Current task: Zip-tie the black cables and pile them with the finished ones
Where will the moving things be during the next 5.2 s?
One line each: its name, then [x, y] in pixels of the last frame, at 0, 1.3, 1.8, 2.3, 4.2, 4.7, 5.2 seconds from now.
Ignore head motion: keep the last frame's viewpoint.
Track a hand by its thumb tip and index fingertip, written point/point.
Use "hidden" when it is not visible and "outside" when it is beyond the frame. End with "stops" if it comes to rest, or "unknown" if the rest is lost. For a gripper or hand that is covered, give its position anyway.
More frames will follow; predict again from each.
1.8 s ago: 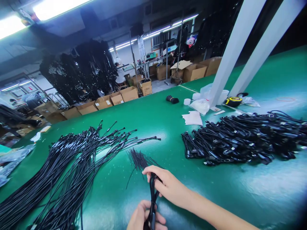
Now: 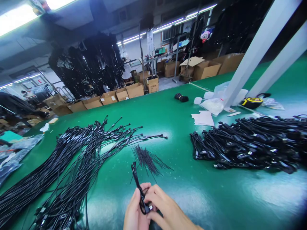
black cable: [141, 194] [142, 195] [142, 193] [156, 199] [210, 145] hidden hidden
left hand: [138, 187]/[146, 185] [141, 187]/[145, 188] [147, 192]/[149, 194] [155, 206]/[164, 205] unknown
right hand: [155, 213]/[147, 208] [155, 215]/[150, 212] [157, 205]/[155, 197] [158, 183]/[151, 174] [215, 144]/[208, 137] [205, 130]/[205, 139] [148, 150]/[150, 155]

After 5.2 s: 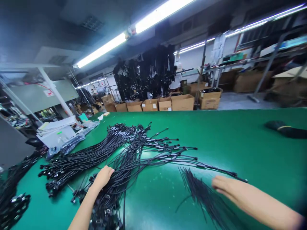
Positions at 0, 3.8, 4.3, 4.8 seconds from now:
black cable: hidden [229, 215] [235, 217] outside
right hand: [217, 188]/[219, 196] outside outside outside

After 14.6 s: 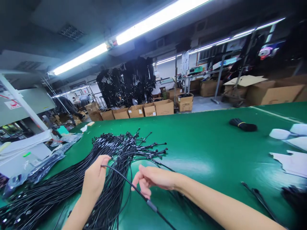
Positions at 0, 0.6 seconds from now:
black cable: [126, 179] [153, 152]
left hand: [105, 159]/[109, 159] [83, 187]/[83, 191]
right hand: [138, 163]/[135, 186] [208, 166]/[194, 174]

